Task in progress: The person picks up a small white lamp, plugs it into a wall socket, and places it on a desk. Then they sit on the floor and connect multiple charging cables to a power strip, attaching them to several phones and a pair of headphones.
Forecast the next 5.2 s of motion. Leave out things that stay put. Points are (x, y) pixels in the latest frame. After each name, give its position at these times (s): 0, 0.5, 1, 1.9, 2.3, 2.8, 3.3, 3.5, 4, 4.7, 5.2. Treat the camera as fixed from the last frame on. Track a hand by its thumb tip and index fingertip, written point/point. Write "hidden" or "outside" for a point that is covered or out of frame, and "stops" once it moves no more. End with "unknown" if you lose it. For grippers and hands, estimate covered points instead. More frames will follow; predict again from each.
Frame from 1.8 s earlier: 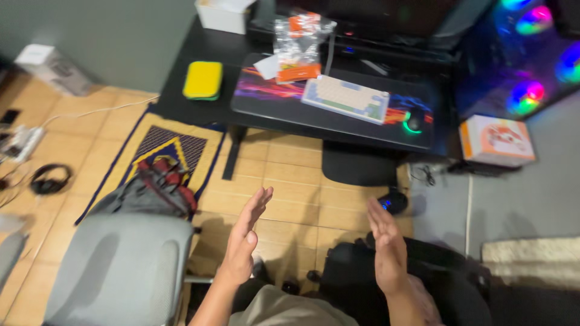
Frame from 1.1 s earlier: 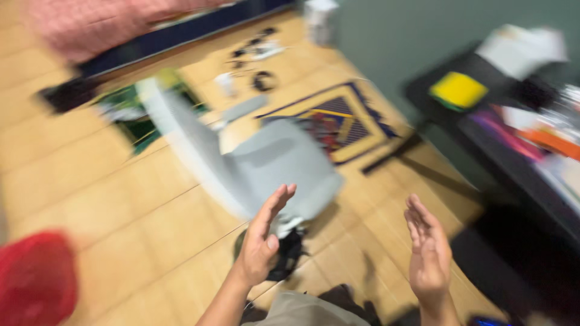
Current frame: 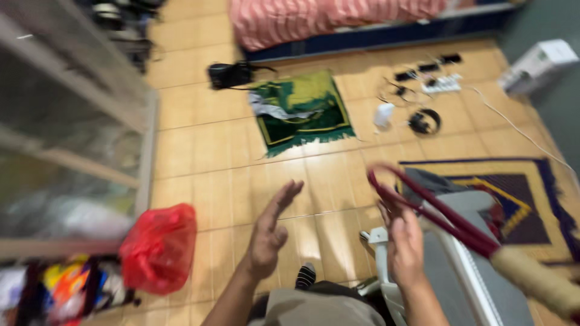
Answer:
small white dome lamp with handle: (383, 114) (383, 114) (383, 114) (398, 105) (398, 79) (399, 96) (330, 185) (302, 218) (295, 323) outside outside
left hand: (285, 230)/(291, 181) (332, 51)/(344, 47) (388, 20)/(389, 20) (395, 83)/(397, 81) (400, 48)/(418, 32) (402, 41)/(414, 42) (346, 144)/(341, 145) (318, 176)/(318, 179) (325, 274)/(321, 278) outside outside
right hand: (398, 219)/(389, 191) (398, 93)/(399, 88) (408, 66)/(408, 68) (403, 87)/(402, 89) (411, 49)/(411, 50) (403, 51)/(407, 55) (326, 131)/(330, 139) (294, 165)/(297, 172) (280, 313)/(286, 320) outside outside

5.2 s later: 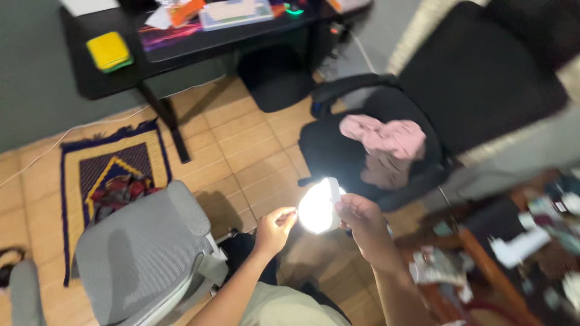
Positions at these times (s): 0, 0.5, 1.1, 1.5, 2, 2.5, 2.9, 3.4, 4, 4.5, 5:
small white dome lamp with handle: (321, 206) (279, 139) (271, 109) (270, 120) (268, 116) hidden hidden hidden (282, 68) stops
left hand: (296, 215)/(295, 209) (264, 155)/(265, 154) (262, 123)/(262, 120) (264, 131)/(263, 128) (257, 124)/(256, 120) (248, 139)/(248, 135) (252, 139)/(254, 137) (263, 117)/(264, 114) (279, 101)/(282, 94) stops
right hand: (338, 205)/(331, 207) (287, 137)/(285, 140) (275, 110)/(274, 108) (274, 117)/(273, 115) (274, 113)/(272, 113) (275, 78)/(276, 79) (273, 77)/(275, 79) (275, 95)/(278, 93) (298, 101)/(301, 94) (318, 106)/(322, 102) (323, 98)/(328, 94)

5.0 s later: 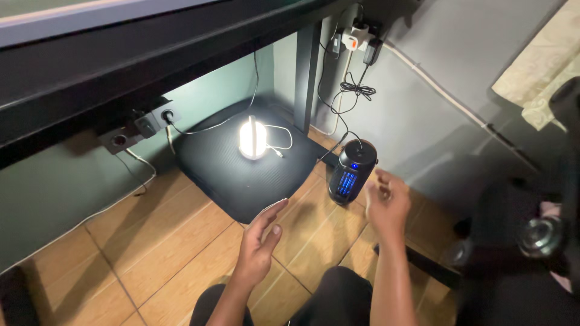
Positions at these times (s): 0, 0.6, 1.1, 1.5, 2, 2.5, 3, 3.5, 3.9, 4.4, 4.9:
black USB cable of bug zapper: (343, 131) (343, 131) (343, 131) (343, 131) (343, 131) (343, 131) (343, 131) (323, 141) (308, 132) (325, 166) (311, 142)
left hand: (279, 226)/(282, 203) (282, 225)/(287, 206) (291, 226)/(297, 208) (302, 222)/(303, 200) (299, 224)/(301, 202) (286, 249)/(284, 233) (283, 266)/(278, 255) (291, 266)/(283, 251) (308, 187)/(298, 163) (316, 186)/(308, 164) (318, 182)/(310, 162)
right hand: (370, 185)/(378, 174) (359, 167)/(367, 150) (364, 158)/(369, 148) (367, 216)/(371, 193) (383, 181)/(390, 169) (370, 84)/(371, 80) (384, 33)/(393, 24) (351, 46)/(362, 34) (347, 118)/(351, 123) (319, 225)/(320, 223) (373, 165)/(373, 165)

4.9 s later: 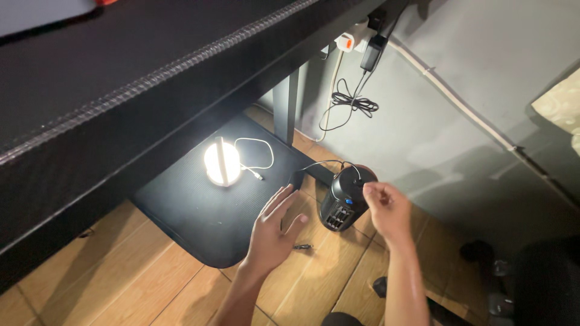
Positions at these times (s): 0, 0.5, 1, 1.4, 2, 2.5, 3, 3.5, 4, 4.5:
black power adapter with bundled cord: (373, 53) (373, 53) (373, 53) (399, 52) (412, 81) (322, 193) outside outside outside hidden
left hand: (306, 217)/(296, 192) (306, 218)/(297, 193) (302, 221)/(294, 197) (302, 225)/(295, 204) (309, 227)/(302, 206) (292, 236)/(288, 215) (280, 254)/(278, 232) (275, 264)/(273, 244) (276, 268)/(273, 246) (233, 296)/(226, 265)
right hand: (366, 187)/(365, 187) (415, 95)/(419, 91) (420, 54)/(417, 48) (375, 66)/(390, 48) (399, 89)/(420, 77) (319, 194)/(330, 183) outside outside outside (278, 267)/(273, 246)

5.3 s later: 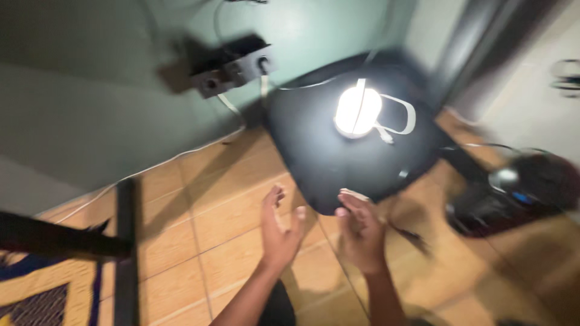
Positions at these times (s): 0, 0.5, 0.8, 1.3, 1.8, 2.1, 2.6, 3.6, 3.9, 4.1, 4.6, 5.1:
black power adapter with bundled cord: (236, 71) (236, 71) (243, 65) (242, 82) (260, 114) (257, 112) (265, 80) (289, 62) (299, 55) stops
black power plug with cord: (264, 64) (264, 64) (264, 64) (264, 64) (264, 64) (264, 64) (264, 64) (245, 55) (282, 88) (284, 90) (270, 148) (270, 148)
left hand: (304, 208)/(280, 182) (252, 88)/(214, 78) (256, 68)/(220, 65) (255, 86)/(225, 90) (269, 124)/(247, 123) (264, 122)/(242, 125) (266, 88)/(249, 82) (254, 56)/(259, 57) (300, 87)/(303, 88) (307, 86)/(308, 84) (321, 194)/(332, 179) (360, 132)/(354, 125)
right hand: (345, 208)/(347, 196) (325, 205)/(323, 189) (319, 209)/(319, 198) (317, 202)/(318, 190) (321, 203)/(321, 189) (324, 203)/(325, 190) (320, 199)/(321, 188) (322, 199)/(323, 189) (324, 201)/(323, 191) (326, 192)/(326, 183) (383, 168)/(380, 149) (421, 182)/(415, 167)

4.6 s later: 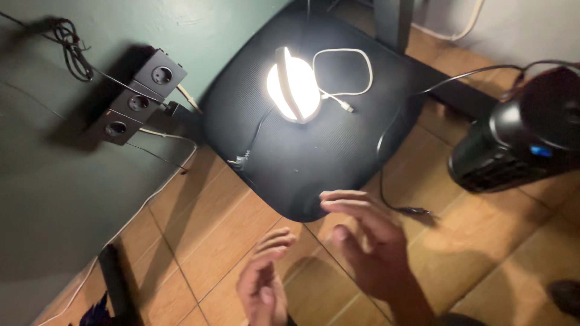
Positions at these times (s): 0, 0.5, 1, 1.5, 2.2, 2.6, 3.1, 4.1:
left hand: (269, 287)/(284, 249) (308, 166)/(298, 158) (290, 94)/(280, 103) outside unknown
right hand: (339, 228)/(329, 204) (385, 268)/(372, 246) (412, 319)/(417, 294) outside unknown

